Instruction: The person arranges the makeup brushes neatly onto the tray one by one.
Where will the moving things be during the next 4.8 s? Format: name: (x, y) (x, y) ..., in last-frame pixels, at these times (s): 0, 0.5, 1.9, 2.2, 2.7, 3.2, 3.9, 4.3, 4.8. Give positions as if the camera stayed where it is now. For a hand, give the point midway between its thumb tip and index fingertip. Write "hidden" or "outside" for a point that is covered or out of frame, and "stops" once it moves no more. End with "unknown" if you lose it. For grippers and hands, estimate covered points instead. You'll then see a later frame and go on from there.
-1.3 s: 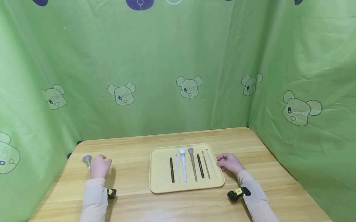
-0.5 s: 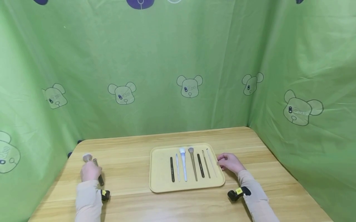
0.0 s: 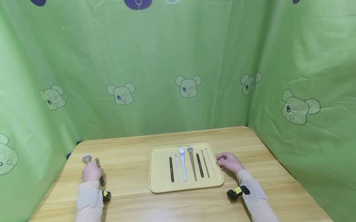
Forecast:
dark green makeup brush: (100, 172) (104, 169) (113, 162) (119, 160) (131, 159) (143, 158) (157, 159) (162, 160) (163, 163)
left hand: (109, 169) (113, 169) (124, 158) (130, 156) (142, 154) (153, 154) (167, 154) (171, 156) (173, 158)

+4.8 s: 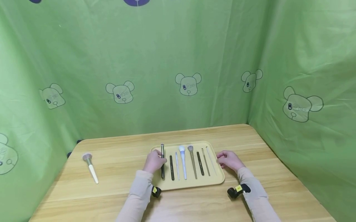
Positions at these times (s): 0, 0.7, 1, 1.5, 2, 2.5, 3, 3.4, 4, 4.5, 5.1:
left hand: (173, 157) (174, 161) (174, 162) (173, 161) (174, 161) (174, 159) (173, 159) (172, 156) (164, 151) (148, 147) (127, 147)

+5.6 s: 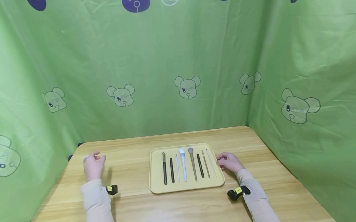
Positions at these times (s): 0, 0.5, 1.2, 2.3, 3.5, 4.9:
white-handled powder brush: (92, 171) (92, 171) (92, 171) (93, 170) (110, 160) (139, 155)
left hand: (111, 153) (104, 161) (103, 170) (103, 169) (120, 162) (148, 156)

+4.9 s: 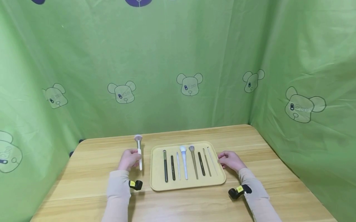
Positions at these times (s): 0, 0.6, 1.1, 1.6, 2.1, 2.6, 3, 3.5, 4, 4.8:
white-handled powder brush: (140, 152) (152, 156) (157, 160) (158, 163) (159, 165) stops
left hand: (149, 153) (161, 156) (166, 159) (167, 161) stops

